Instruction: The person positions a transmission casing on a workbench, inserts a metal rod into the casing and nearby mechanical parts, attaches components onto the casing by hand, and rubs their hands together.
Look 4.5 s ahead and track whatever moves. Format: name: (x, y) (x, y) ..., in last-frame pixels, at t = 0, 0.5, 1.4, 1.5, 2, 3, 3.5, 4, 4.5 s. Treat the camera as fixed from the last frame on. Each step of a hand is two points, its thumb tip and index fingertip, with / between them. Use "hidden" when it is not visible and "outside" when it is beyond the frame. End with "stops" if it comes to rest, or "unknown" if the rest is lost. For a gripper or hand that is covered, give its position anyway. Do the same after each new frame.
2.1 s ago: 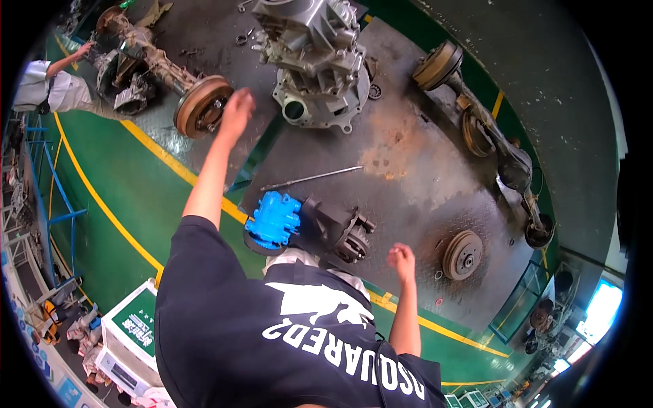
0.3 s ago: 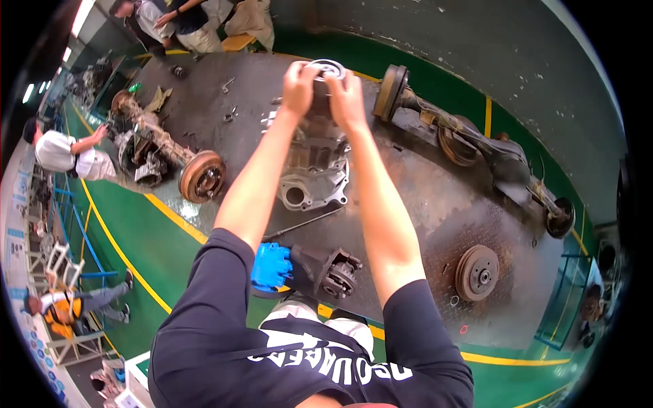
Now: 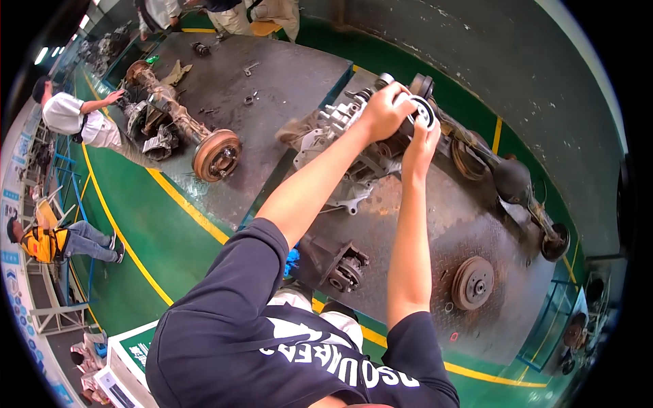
silver transmission casing: (352, 148) (377, 200) (372, 191) (366, 189) (373, 191) (428, 218) (435, 208) (452, 196) (470, 185)
left hand: (415, 107)/(410, 101) (437, 181)/(439, 180) (420, 169)/(422, 164) (420, 185)/(412, 163) (437, 212)/(427, 175) (439, 283)/(450, 265) (457, 192)/(465, 188) (500, 164)/(506, 162) (506, 156)/(507, 153)
right hand: (419, 120)/(421, 114) (404, 202)/(444, 195) (418, 172)/(414, 163) (414, 171)/(407, 160) (418, 173)/(411, 173) (422, 266)/(414, 249) (409, 231)/(417, 229) (478, 218)/(492, 214) (405, 239)/(402, 222)

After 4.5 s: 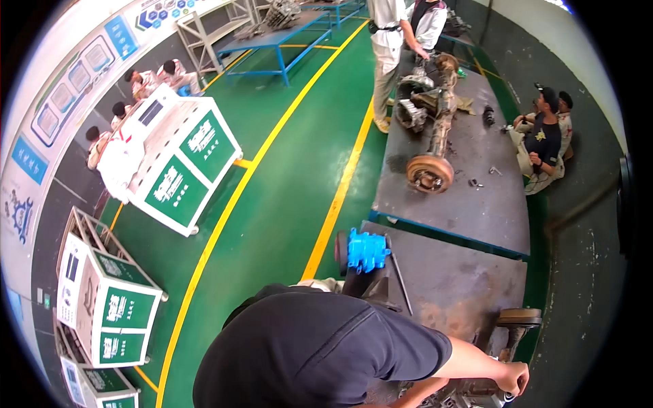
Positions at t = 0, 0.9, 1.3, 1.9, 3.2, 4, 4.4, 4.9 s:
silver transmission casing: (471, 394) outside outside outside (437, 399) outside outside outside
left hand: (513, 399)/(515, 399) outside outside outside outside outside stops
right hand: (426, 357)/(441, 349) outside outside outside outside outside outside outside

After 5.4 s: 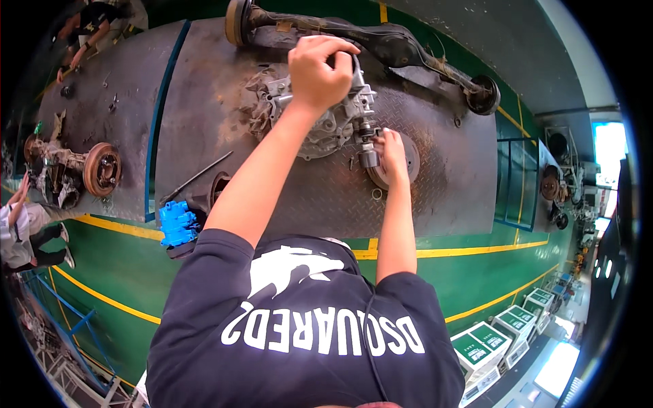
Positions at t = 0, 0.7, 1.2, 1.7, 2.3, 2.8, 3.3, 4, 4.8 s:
left hand: (344, 53)/(358, 51) (353, 53)/(362, 56) (351, 56)/(361, 58) (356, 52)/(365, 53) (361, 48)/(347, 44) (352, 43)/(338, 37) (262, 93)/(251, 70) (182, 241)/(173, 235) (156, 206)/(159, 204)
right hand: (386, 130)/(379, 133) (371, 148)/(365, 154) (364, 157)/(380, 159) (366, 154)/(380, 152) (349, 147)/(344, 151) (351, 147)/(345, 152) (417, 167)/(385, 159) (315, 222)/(314, 222) (311, 226)/(309, 229)

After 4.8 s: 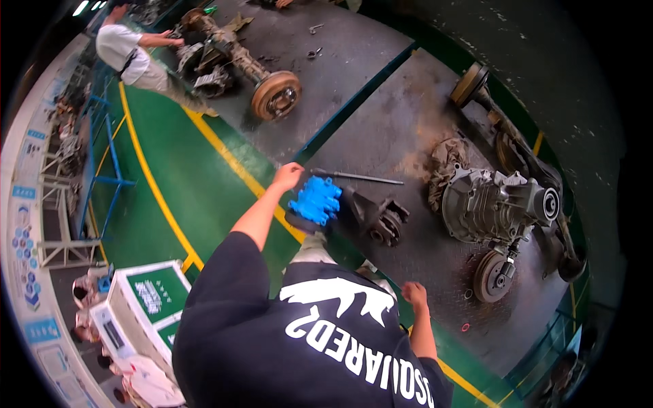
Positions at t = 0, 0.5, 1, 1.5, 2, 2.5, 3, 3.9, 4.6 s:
silver transmission casing: (495, 206) (495, 206) (495, 206) (495, 206) (495, 206) (500, 217) (500, 212) (499, 221) (501, 218)
long metal rod (screwdriver with dark handle): (355, 176) (361, 185) (367, 169) (421, 206) (459, 249) (470, 277) (477, 269) (490, 268) (490, 286)
left hand: (302, 172)/(304, 172) (325, 177)/(323, 167) (336, 164)/(330, 164) (395, 260)/(402, 253) (453, 236)/(454, 236) (556, 203)/(556, 202) (554, 201)/(554, 199) (555, 213)/(554, 209) (557, 213)/(552, 208)
right hand: (410, 286)/(406, 286) (366, 330)/(364, 327) (392, 298)/(390, 293) (406, 243)/(399, 239) (437, 290)/(434, 290) (445, 324)/(467, 309) (460, 317)/(474, 303) (471, 320)/(478, 302) (491, 323)/(486, 305)

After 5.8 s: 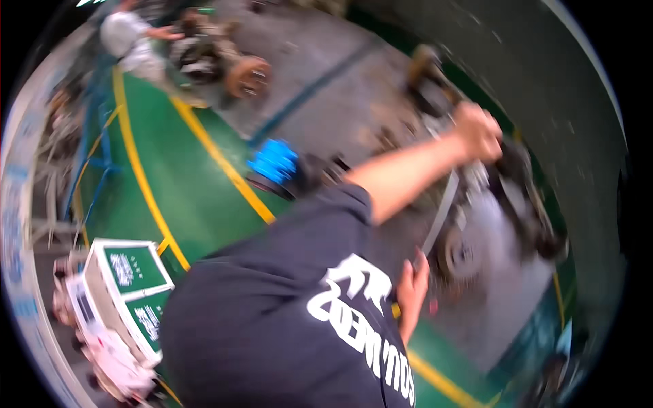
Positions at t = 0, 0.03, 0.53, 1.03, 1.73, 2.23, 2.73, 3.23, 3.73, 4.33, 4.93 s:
long metal rod (screwdriver with dark handle): (439, 219) (439, 228) (419, 253) (401, 262) (389, 249) (394, 227) (404, 213) (419, 210) (408, 195) (430, 214) (479, 258)
left hand: (502, 157)/(499, 149) (498, 151)/(496, 143) (492, 157)/(490, 154) (492, 157)/(490, 152) (385, 144)/(380, 126) (278, 209)/(275, 200) (303, 201)/(300, 190) (288, 221)/(285, 212) (294, 222)/(293, 213) (294, 222)/(294, 216) (349, 222)/(351, 221)
right hand: (412, 275)/(421, 262) (410, 276)/(420, 262) (401, 294)/(407, 281) (386, 284)/(386, 274) (372, 272)/(383, 262) (387, 247)/(387, 236) (398, 253)/(416, 222) (436, 239)/(432, 222) (432, 197)/(426, 184) (459, 262)/(464, 253) (495, 321)/(503, 320)

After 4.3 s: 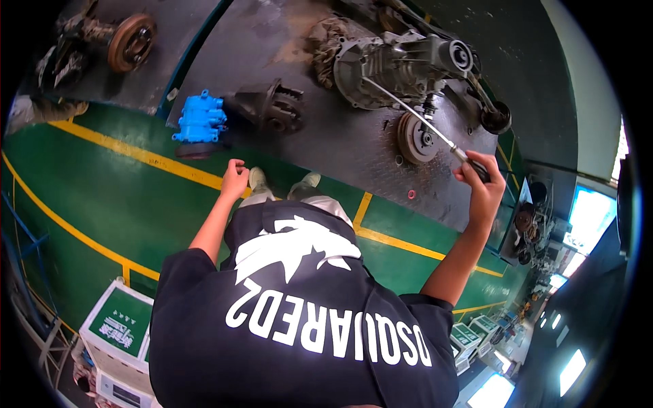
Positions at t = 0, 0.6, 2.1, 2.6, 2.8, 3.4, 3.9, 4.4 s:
long metal rod (screwdriver with dark handle): (423, 122) (478, 157) hidden hidden hidden hidden hidden hidden
left hand: (246, 169)/(242, 164) (320, 147)/(319, 145) (503, 104)/(490, 62) (587, 155)/(568, 76) (559, 129)/(566, 94) unknown
right hand: (466, 166)/(468, 157) (504, 207)/(510, 206) (546, 150)/(559, 139) (584, 123)/(568, 69) (595, 164)/(579, 86) (591, 154)/(586, 90) (585, 206)/(607, 136) (550, 233)/(583, 189)

